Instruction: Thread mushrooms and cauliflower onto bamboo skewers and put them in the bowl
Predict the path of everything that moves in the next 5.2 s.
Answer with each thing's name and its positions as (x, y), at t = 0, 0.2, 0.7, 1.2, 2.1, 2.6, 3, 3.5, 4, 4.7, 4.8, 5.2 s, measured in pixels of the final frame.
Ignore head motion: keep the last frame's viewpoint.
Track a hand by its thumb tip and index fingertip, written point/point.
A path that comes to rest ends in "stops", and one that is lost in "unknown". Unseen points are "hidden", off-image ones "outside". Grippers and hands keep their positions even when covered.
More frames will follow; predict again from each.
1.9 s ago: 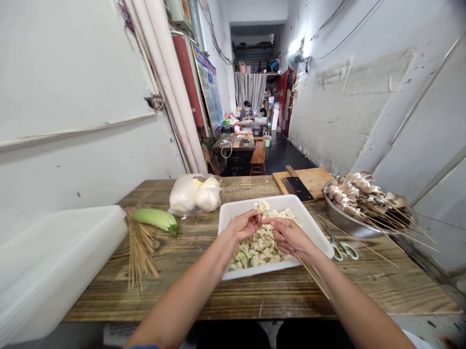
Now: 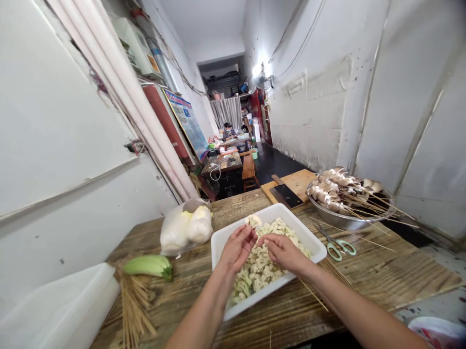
bamboo skewer: (288, 269) (286, 268) (287, 277) (290, 248) (301, 218) (302, 215) (297, 217) (295, 219) (291, 221) stops
cauliflower floret: (253, 224) (250, 224) (254, 230) (258, 213) (278, 191) (280, 188) (276, 192) (269, 198) (260, 216) stops
cauliflower floret: hidden hidden hidden hidden hidden hidden (254, 242) (247, 236) (244, 232) (239, 225) stops
left hand: (251, 226)/(249, 226) (248, 225)/(247, 230) (254, 231)/(252, 232) (258, 234)/(258, 230) (265, 264)/(269, 261) (266, 265)/(263, 262) (253, 236)/(254, 234) (242, 230)/(239, 234) (241, 228)/(240, 227) (237, 227)/(237, 223) stops
right hand: (262, 240)/(259, 246) (261, 243)/(258, 251) (260, 243)/(263, 254) (277, 225)/(270, 228) (290, 205)/(286, 202) (290, 205)/(287, 202) (286, 206)/(284, 205) (282, 212)/(279, 209) (279, 222)/(272, 219) stops

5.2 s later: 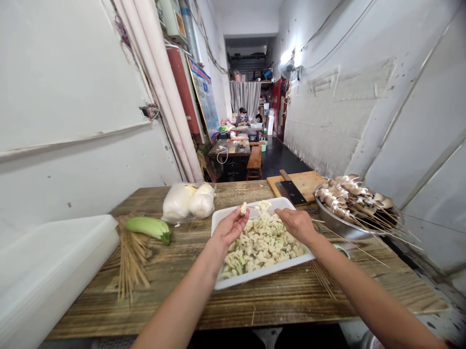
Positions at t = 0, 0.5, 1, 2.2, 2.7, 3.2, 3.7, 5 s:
bamboo skewer: (293, 215) (292, 215) (292, 216) (288, 220) (288, 216) (309, 219) (279, 234) (269, 255)
cauliflower floret: (264, 207) (263, 207) (264, 206) (262, 208) (265, 199) (285, 189) (255, 201) (266, 213)
cauliflower floret: (244, 208) (244, 208) (244, 207) (246, 213) (254, 200) (275, 183) (250, 193) (266, 203)
left hand: (240, 209)/(241, 206) (240, 209)/(242, 205) (240, 208)/(242, 205) (245, 211)/(242, 210) (243, 206)/(244, 208) (257, 220)/(256, 218) (255, 209)/(249, 199) (265, 209)/(262, 212)
right hand: (281, 216)/(275, 212) (281, 216)/(275, 211) (281, 216)/(275, 212) (279, 219)/(273, 214) (278, 211)/(272, 209) (297, 206)/(288, 201) (267, 216)/(261, 217) (265, 225)/(265, 230)

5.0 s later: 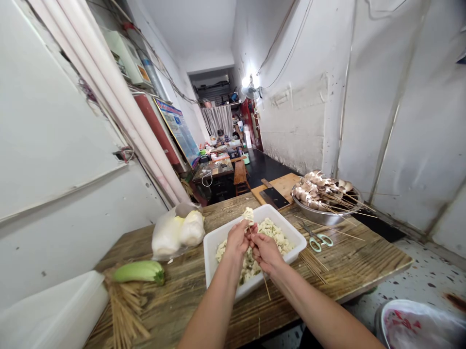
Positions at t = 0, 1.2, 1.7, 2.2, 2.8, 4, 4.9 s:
bamboo skewer: (258, 260) (261, 261) (268, 248) (287, 222) (284, 220) (274, 254) (271, 256)
cauliflower floret: (250, 222) (251, 231) (256, 221) (278, 198) (274, 199) (256, 236) (251, 238)
cauliflower floret: (248, 213) (248, 223) (257, 213) (281, 190) (277, 192) (251, 229) (246, 232)
left hand: (250, 219)/(247, 222) (250, 219)/(248, 221) (242, 214)/(242, 218) unknown
right hand: (250, 233)/(251, 238) (250, 234)/(251, 238) (257, 225)/(257, 228) (281, 206)/(277, 207) (277, 207)/(275, 208) (257, 242)/(261, 248) (257, 243)/(258, 249)

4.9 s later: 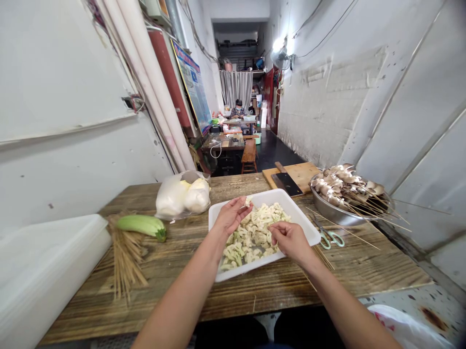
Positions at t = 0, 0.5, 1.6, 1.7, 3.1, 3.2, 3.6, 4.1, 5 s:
bamboo skewer: (282, 244) (282, 244) (279, 246) (279, 246) (276, 247) (275, 247) (276, 246) (280, 235) (279, 242)
cauliflower floret: (263, 221) (262, 221) (262, 219) (262, 219) (260, 221) (260, 221) (261, 218) (268, 206) (258, 220)
cauliflower floret: (258, 214) (258, 214) (258, 212) (258, 212) (257, 214) (257, 213) (259, 210) (266, 199) (255, 212)
cauliflower floret: (247, 202) (246, 202) (244, 200) (244, 200) (246, 204) (245, 204) (251, 206) (258, 195) (248, 215)
left hand: (245, 199)/(244, 198) (247, 199)/(244, 198) (248, 199)/(244, 199) (248, 199)/(244, 198) (248, 201)/(245, 201) (248, 201)/(245, 202) (252, 206)/(251, 204) (249, 199)/(248, 197) (252, 209)/(248, 209)
right hand: (269, 228)/(268, 234) (269, 227)/(268, 234) (267, 227)/(267, 236) (267, 227)/(266, 236) (267, 229)/(265, 239) (267, 230)/(264, 239) (268, 228)/(265, 236) (268, 214)/(268, 221) (261, 225)/(261, 231)

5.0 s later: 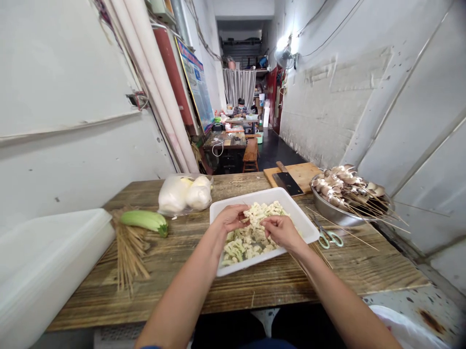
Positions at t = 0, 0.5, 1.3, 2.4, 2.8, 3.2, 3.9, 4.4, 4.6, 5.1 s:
bamboo skewer: (279, 239) (285, 230) (275, 231) stops
cauliflower floret: (258, 218) (271, 204) (262, 203) (265, 202) (265, 201) (265, 202) (267, 201) (263, 206) stops
cauliflower floret: (256, 210) (268, 197) (259, 195) (260, 198) (258, 197) (258, 197) (260, 196) (258, 202) stops
cauliflower floret: (249, 212) (266, 191) (260, 190) (264, 190) (263, 190) (263, 190) (264, 189) (257, 193) stops
left hand: (253, 207)/(249, 207) (256, 204)/(252, 210) (263, 205)/(260, 204) (265, 206)/(264, 207) (262, 204)/(262, 205) (262, 204)/(263, 206) (266, 204)/(265, 205) (256, 199)/(256, 199) stops
right hand: (261, 223)/(262, 228) (275, 211)/(272, 213) (266, 211)/(264, 217) (268, 209)/(265, 217) (267, 209)/(263, 217) (267, 211)/(264, 217) (269, 209)/(267, 217) (265, 213)/(262, 220) stops

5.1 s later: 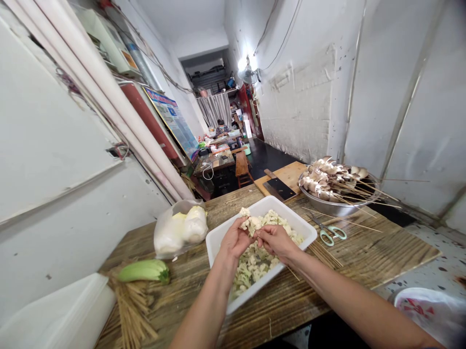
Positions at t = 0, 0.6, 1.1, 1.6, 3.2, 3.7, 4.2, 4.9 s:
bamboo skewer: (269, 245) (271, 245) (275, 237) (275, 238) hidden (277, 244) (274, 240) (277, 243)
cauliflower floret: (254, 223) (254, 223) (266, 213) (265, 214) hidden (261, 221) (257, 225) (258, 223)
cauliflower floret: (248, 223) (247, 223) (262, 209) (260, 210) hidden (256, 215) (249, 224) (251, 222)
cauliflower floret: (244, 213) (246, 213) (263, 203) (261, 205) hidden (257, 208) (243, 218) (249, 214)
cauliflower floret: hidden hidden hidden hidden hidden (239, 227) (233, 209) (231, 212)
left hand: (248, 219)/(248, 218) (242, 215)/(244, 216) (240, 237)/(242, 233) (233, 245)/(234, 242) unknown
right hand: (256, 231)/(255, 238) (256, 230)/(257, 236) (266, 221)/(266, 222) (264, 221)/(266, 224) unknown

